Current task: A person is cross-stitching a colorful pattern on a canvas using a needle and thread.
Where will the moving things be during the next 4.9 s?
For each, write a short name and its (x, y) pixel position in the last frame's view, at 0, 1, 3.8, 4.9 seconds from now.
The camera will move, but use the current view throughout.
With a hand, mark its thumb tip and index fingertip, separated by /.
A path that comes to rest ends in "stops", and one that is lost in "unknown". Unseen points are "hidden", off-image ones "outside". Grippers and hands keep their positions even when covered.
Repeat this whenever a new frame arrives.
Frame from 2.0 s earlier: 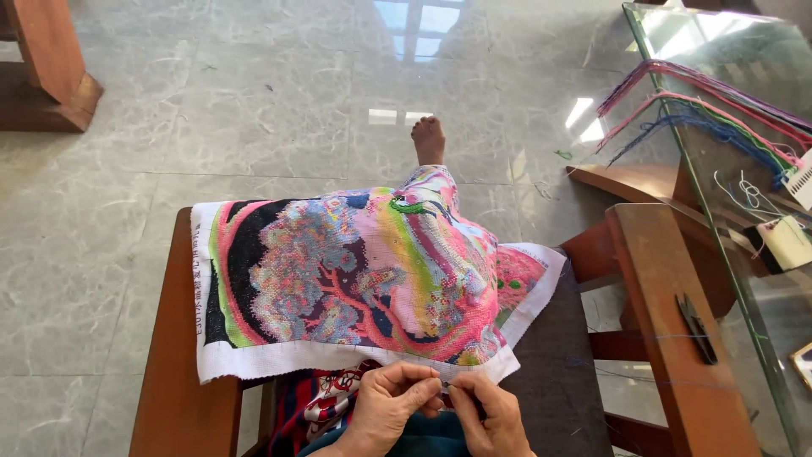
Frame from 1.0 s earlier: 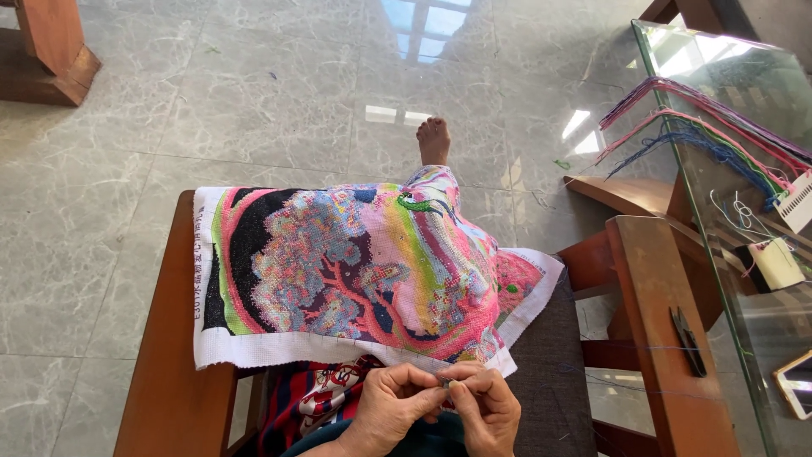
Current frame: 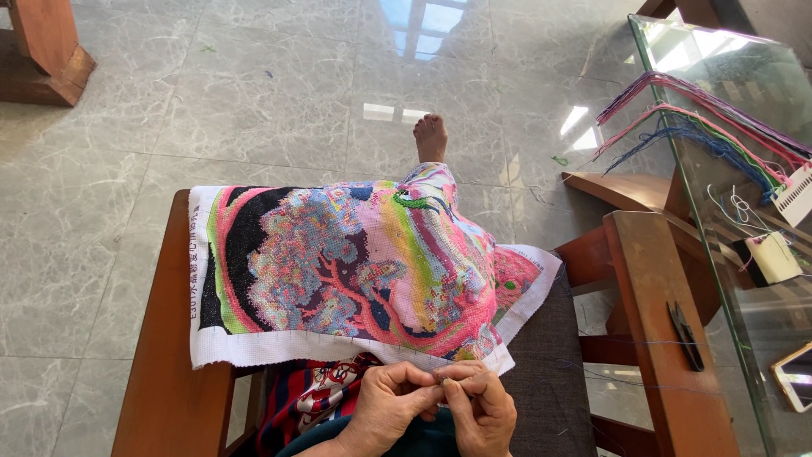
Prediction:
dark blue embroidery thread: (596, 372) (635, 409) (402, 295) (377, 370)
left hand: (446, 388)/(438, 389) (527, 404)/(539, 400) (56, 352)/(61, 343) (366, 373)/(380, 356)
right hand: (451, 383)/(455, 394) outside (701, 100)/(699, 107) (490, 369)/(497, 377)

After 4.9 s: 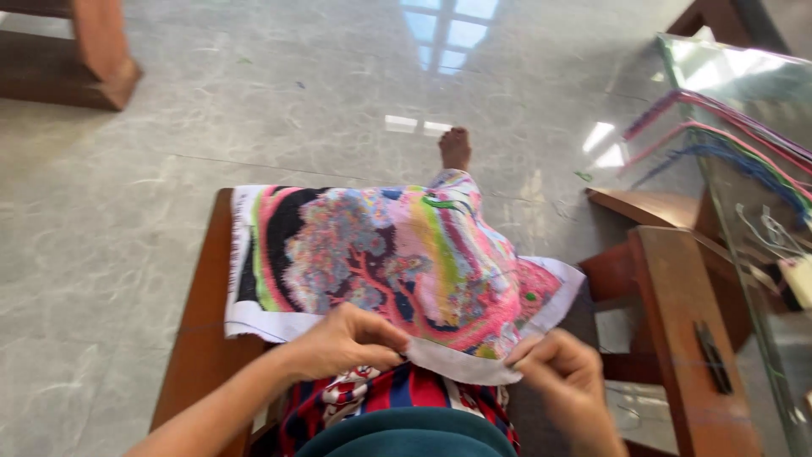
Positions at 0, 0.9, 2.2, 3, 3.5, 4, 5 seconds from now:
dark blue embroidery thread: (409, 359) (399, 370) (442, 376) (413, 367) (407, 367) (405, 365) (401, 375)
sewing needle: hidden (403, 373) (456, 378) (430, 379) hidden hidden hidden
small silver needle threader: hidden hidden (461, 378) (434, 379) hidden hidden hidden
left hand: (397, 362)/(410, 346) (383, 375)/(424, 331) (427, 381)/(439, 370) (403, 347)/(421, 332) (409, 401)/(444, 333) (394, 404)/(439, 330) (402, 316)/(452, 341)
right hand: (521, 362)/(527, 372) (414, 375)/(422, 382) (468, 374)/(479, 382) (441, 378)/(448, 386) (418, 374)/(425, 381) (411, 380)/(421, 385) (402, 389)/(411, 394)

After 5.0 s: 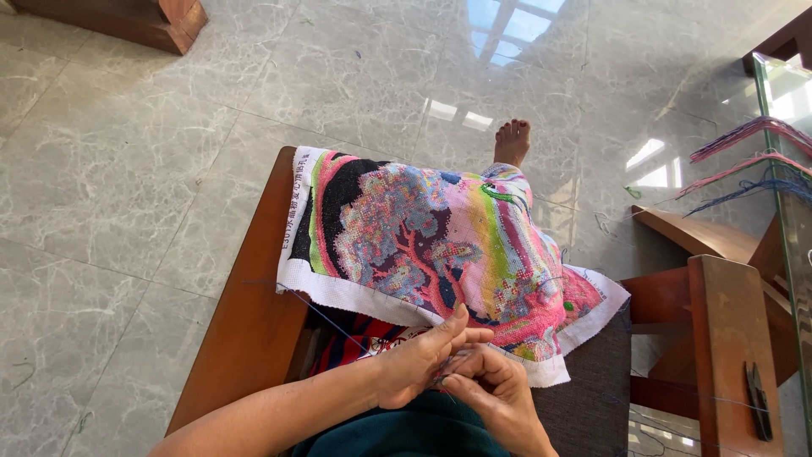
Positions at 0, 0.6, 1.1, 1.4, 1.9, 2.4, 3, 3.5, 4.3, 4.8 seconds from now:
dark blue embroidery thread: (447, 366) (464, 363) (487, 377) (489, 375) (487, 375) (488, 371) (486, 370) (485, 380) stops
left hand: (459, 307)/(499, 341) (447, 326)/(449, 297) (469, 389)/(520, 361) (485, 375)/(488, 385) (511, 404)/(479, 388) (491, 384)/(480, 387) (483, 380)/(472, 389) (476, 394)/(528, 352) (500, 405)/(519, 377) (501, 389)/(521, 373)
right hand: (447, 380)/(455, 386) (511, 382)/(519, 391) (508, 380)/(512, 390) (507, 378)/(513, 384) (514, 377)/(520, 385) (504, 373)/(511, 385) (505, 376)/(511, 386) (509, 382)/(517, 391) (513, 383)/(518, 387) (512, 378)/(516, 384)

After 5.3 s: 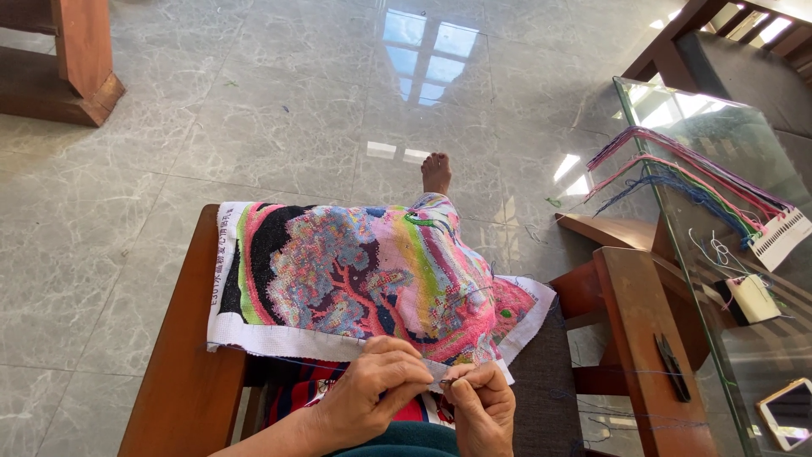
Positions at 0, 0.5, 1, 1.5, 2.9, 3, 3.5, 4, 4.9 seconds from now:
dark blue embroidery thread: (433, 381) (437, 372) (436, 367) (433, 368) (432, 367) (423, 367) (404, 359) (422, 363) (486, 377)
sewing needle: (444, 383) (442, 382) (439, 381) (436, 379) (418, 368) (415, 367) (396, 360) (413, 365) (408, 356)
small silver needle threader: (450, 382) (446, 379) (442, 379) (439, 380) (503, 381) (541, 341) (640, 314) stops
left hand: (427, 382)/(430, 384) (443, 398)/(449, 381) (442, 390)/(444, 365) (440, 386)/(440, 371) (427, 374)/(408, 363) (422, 371)/(405, 366) (406, 370)/(384, 358) (422, 372)/(400, 360) (415, 362)/(398, 360)
right hand: (460, 381)/(466, 386) (454, 381)/(462, 391) (452, 380)/(458, 389) (447, 383)/(453, 391) (517, 380)/(518, 389) (552, 340)/(553, 350) (642, 314)/(641, 313) (497, 345)/(492, 331) unknown

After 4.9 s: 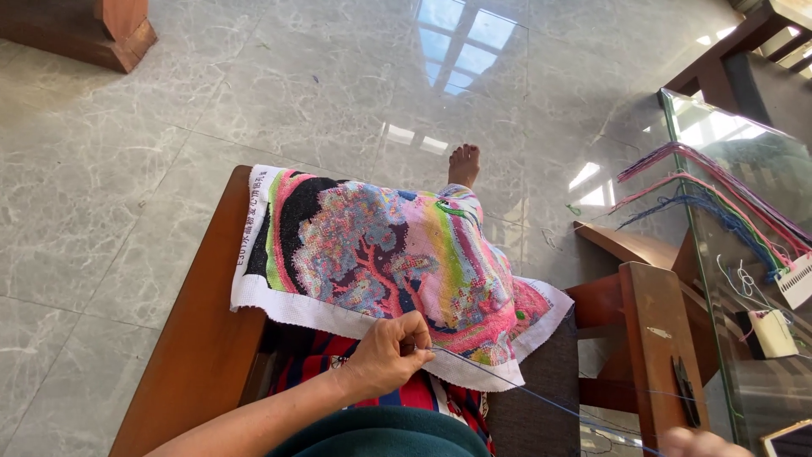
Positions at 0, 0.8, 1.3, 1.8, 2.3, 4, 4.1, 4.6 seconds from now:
dark blue embroidery thread: (507, 381) (532, 363) (441, 326) (479, 300) (516, 292) (471, 243) (459, 240) (418, 296)
sewing needle: (429, 349) (348, 229) (421, 319) (461, 299) (472, 286) (189, 208) (256, 223) (420, 299)
left hand: (434, 356)/(419, 351) (340, 229)/(316, 221) (416, 322)/(405, 296) (462, 306)/(492, 270) (470, 289)/(470, 296) (184, 213)/(190, 216) (252, 231)/(258, 231) (421, 309)/(421, 320)

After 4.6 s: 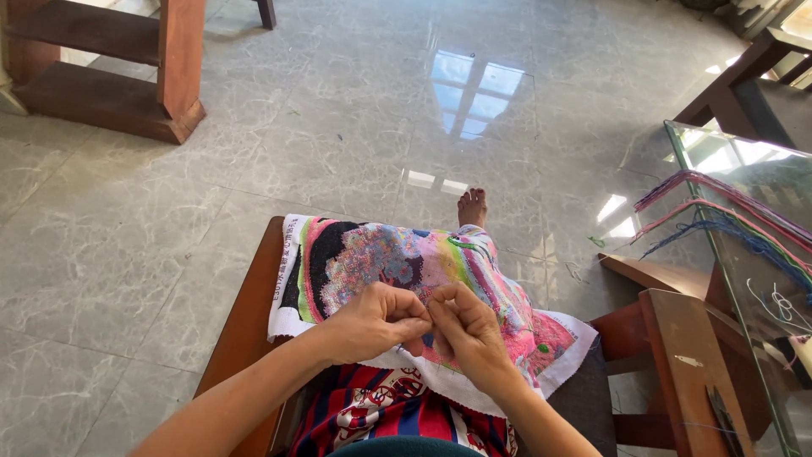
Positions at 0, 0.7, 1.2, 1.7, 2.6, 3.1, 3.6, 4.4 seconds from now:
dark blue embroidery thread: (426, 317) (488, 304) (467, 311) (487, 341) (506, 338) (503, 344) (498, 335) (514, 336)
sewing needle: (428, 320) hidden hidden hidden (477, 361) (478, 373) (472, 389) hidden
left hand: (429, 329)/(430, 339) (440, 353)/(445, 361) (448, 277)/(454, 269) (475, 319)/(483, 313) (481, 362)/(467, 361) (484, 375)/(462, 375) (475, 388)/(447, 373) (495, 366)/(505, 319)
right hand: (434, 305)/(433, 314) (520, 256)/(519, 264) (491, 331)/(485, 335) (509, 369)/(504, 371) (561, 317)/(561, 320) (533, 309)/(533, 314) (538, 316)/(535, 320) (531, 336)/(526, 340)

